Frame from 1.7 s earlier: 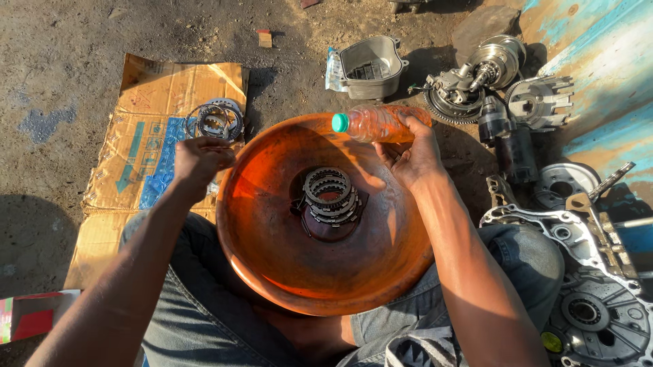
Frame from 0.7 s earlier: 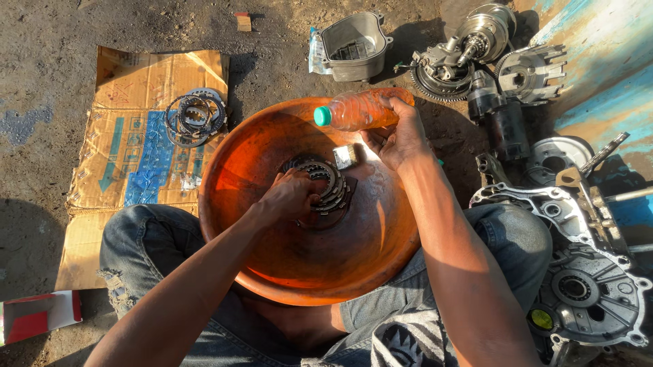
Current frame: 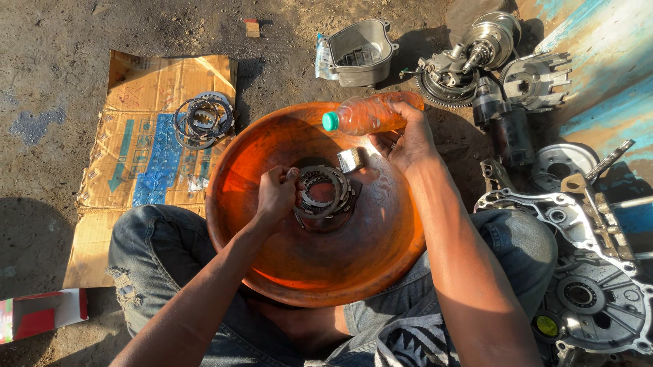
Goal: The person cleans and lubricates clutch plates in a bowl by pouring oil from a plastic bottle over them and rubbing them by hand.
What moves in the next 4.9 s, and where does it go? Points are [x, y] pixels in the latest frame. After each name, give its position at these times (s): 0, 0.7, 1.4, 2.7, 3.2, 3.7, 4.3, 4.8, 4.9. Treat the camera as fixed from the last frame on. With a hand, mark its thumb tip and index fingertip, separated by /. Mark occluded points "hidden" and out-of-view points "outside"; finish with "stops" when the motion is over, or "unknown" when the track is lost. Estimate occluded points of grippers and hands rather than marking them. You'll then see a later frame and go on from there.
plastic oil bottle with green cap: [375, 114] [355, 112] [385, 99] [441, 127] [438, 134] stops
toothed steel clutch plate: [320, 191] [321, 188] [320, 190] [285, 187] [287, 182] [279, 182] [269, 182] [282, 182] [285, 184]
small block-shaped scrubbing brush: [352, 160] [352, 160] [352, 160] [352, 160] [352, 160] [351, 163] [305, 160] [339, 187] [334, 171]
stack of clutch plates: [325, 197] [325, 197] [325, 197] [325, 197] [325, 197] [325, 197] [315, 191] [298, 224] [298, 224]
left hand: [294, 168]/[298, 177] [300, 179]/[308, 174] [258, 148]/[295, 174] [256, 152]/[305, 169] [260, 152]/[297, 158] [250, 155]/[281, 156] [244, 154]/[272, 156] [257, 153]/[285, 156] [261, 154]/[287, 157]
right hand: [395, 102]/[382, 109] [350, 120]/[355, 97] [410, 87]/[395, 93] [481, 132]/[484, 134] [486, 128]/[489, 131] [362, 162]/[341, 145] [313, 159]/[301, 150] [339, 197]/[330, 187] [331, 174]/[324, 166]

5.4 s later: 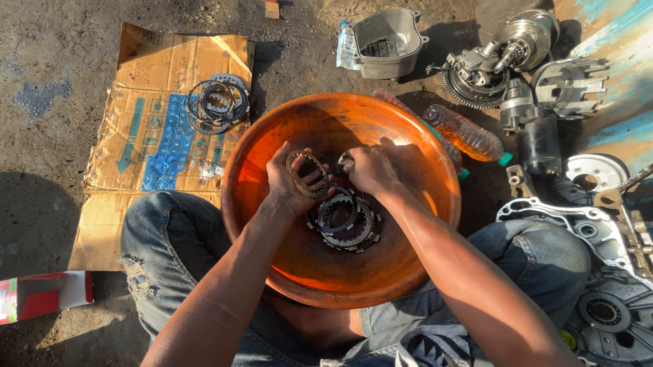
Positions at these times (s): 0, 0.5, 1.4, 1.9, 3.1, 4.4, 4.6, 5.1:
toothed steel clutch plate: [309, 174] [319, 177] [324, 180] [320, 172] [305, 171] [321, 183] [312, 176] [318, 177]
small block-shaped scrubbing brush: [347, 163] [320, 162] [319, 173] [318, 177] [327, 187] [337, 152] [353, 153] [336, 153]
left hand: [284, 142]/[311, 148] [313, 150]/[340, 155] [310, 148]/[337, 150] [301, 146]/[329, 148] [279, 147]/[310, 144] [301, 150]/[330, 157] [286, 145]/[314, 151] [296, 152]/[319, 162]
right hand: [354, 167]/[348, 154] [314, 166]/[318, 161] [312, 180]/[313, 170] [312, 189]/[313, 177] [327, 191]/[330, 172] [334, 157]/[335, 158] [351, 153]/[356, 146] [329, 151]/[329, 158]

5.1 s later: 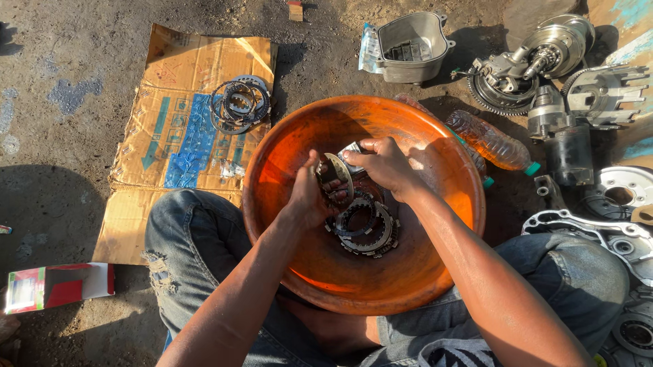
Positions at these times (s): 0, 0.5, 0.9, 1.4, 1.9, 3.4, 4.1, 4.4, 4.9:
small block-shaped scrubbing brush: [354, 157] [356, 151] [361, 167] [345, 155] [338, 164] [361, 175] [355, 162] [360, 171] [354, 179]
left hand: [313, 155]/[335, 165] [308, 143]/[348, 162] [302, 151]/[334, 144] [315, 158]/[342, 161] [320, 159]/[349, 162] [301, 150]/[332, 147] [313, 150]/[343, 148] stops
right hand: [346, 155]/[346, 162] [357, 151]/[358, 146] [361, 174]/[363, 165] [330, 166]/[331, 170] [328, 176]/[326, 168] [353, 185]/[352, 178] [348, 168]/[353, 164] [352, 177]/[356, 176] [347, 188]/[348, 180]

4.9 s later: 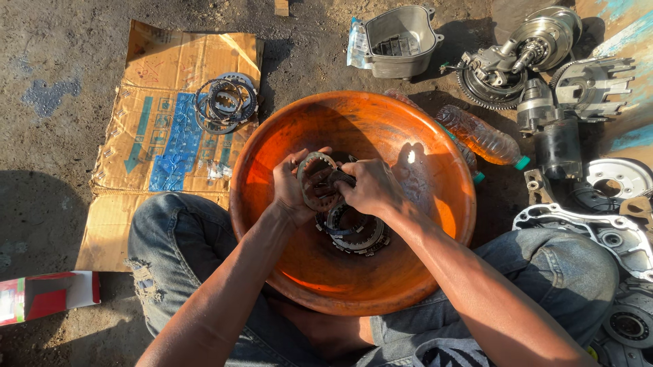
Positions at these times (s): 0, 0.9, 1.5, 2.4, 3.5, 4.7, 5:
plastic oil bottle with green cap: [482, 136] [474, 134] [471, 142] [391, 124] [404, 116] [372, 133] [368, 138]
toothed steel clutch plate: [319, 180] [313, 177] [312, 178] [330, 182] [326, 177] [316, 173] [308, 173]
small block-shaped scrubbing brush: [343, 177] [370, 171] stops
left hand: [300, 149]/[329, 146] [290, 150]/[317, 144] [290, 151]/[318, 146] [307, 149]/[346, 157] [301, 149]/[348, 161] [286, 151]/[332, 157] [277, 154]/[324, 158]
right hand: [336, 186]/[337, 178] [467, 133]/[480, 121] [465, 141]/[490, 151] [374, 124]/[380, 111] [382, 120]/[393, 104] [346, 146]/[358, 119] [339, 153]/[352, 130]

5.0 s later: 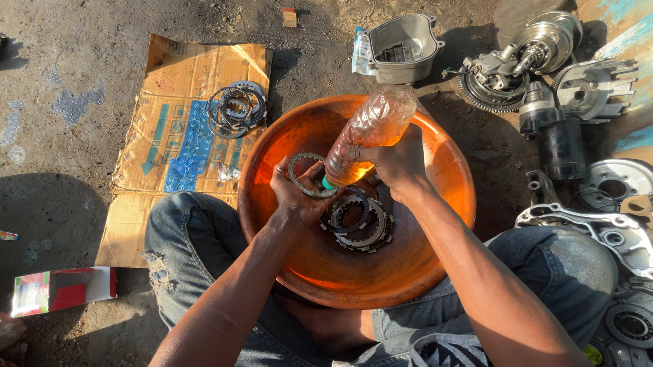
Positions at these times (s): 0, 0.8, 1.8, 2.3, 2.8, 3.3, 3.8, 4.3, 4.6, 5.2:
plastic oil bottle with green cap: [368, 138] [386, 122] [379, 114] [358, 130] [358, 136] [377, 117] [400, 130] [425, 189] [417, 185] [414, 175]
toothed steel clutch plate: [314, 175] [322, 178] [334, 175] [337, 178] [317, 172] [332, 178] [318, 169] [312, 171] [310, 168] [322, 157]
left hand: [285, 156]/[330, 161] [292, 161]/[337, 165] [305, 157]/[336, 178] [308, 154]/[341, 170] [286, 158]/[334, 160] [303, 157]/[347, 162] [288, 158]/[325, 149] [284, 159]/[322, 151] [284, 151]/[320, 149] [308, 152]/[305, 152]
right hand: [343, 154]/[356, 132] [363, 131]/[374, 116] [365, 123]/[382, 102] [349, 142]/[361, 116] [347, 152]/[360, 127] [360, 125]/[374, 108] [396, 115]/[397, 104] [415, 195]/[413, 174] [392, 191]/[405, 190] [378, 153]/[376, 153]

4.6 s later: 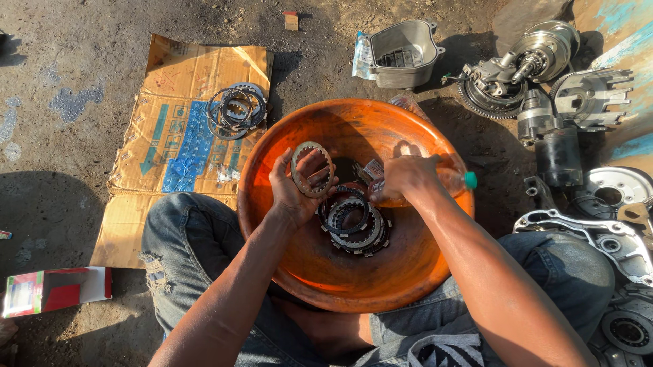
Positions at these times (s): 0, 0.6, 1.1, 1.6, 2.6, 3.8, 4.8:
plastic oil bottle with green cap: [420, 188] [417, 174] stops
toothed steel clutch plate: [312, 169] [324, 159] [228, 93] [231, 101] stops
small block-shaped scrubbing brush: [371, 171] [368, 170] [364, 164] [369, 171] [356, 142] [308, 174] [347, 169]
black clutch friction plate: [344, 211] [344, 211] [344, 211] [344, 211] [321, 172] [320, 172] [315, 170]
left hand: [286, 152]/[321, 151] [309, 153]/[306, 154] [226, 108]/[229, 113] [347, 181]/[336, 164] [295, 154]/[321, 148] [302, 143]/[332, 142] [288, 148]/[318, 136]
right hand: [392, 193]/[405, 193] [379, 156]/[377, 156] [378, 151]/[376, 155] [374, 147]/[375, 159] [351, 147]/[365, 136] [311, 186]/[322, 183] [349, 180]/[353, 175]

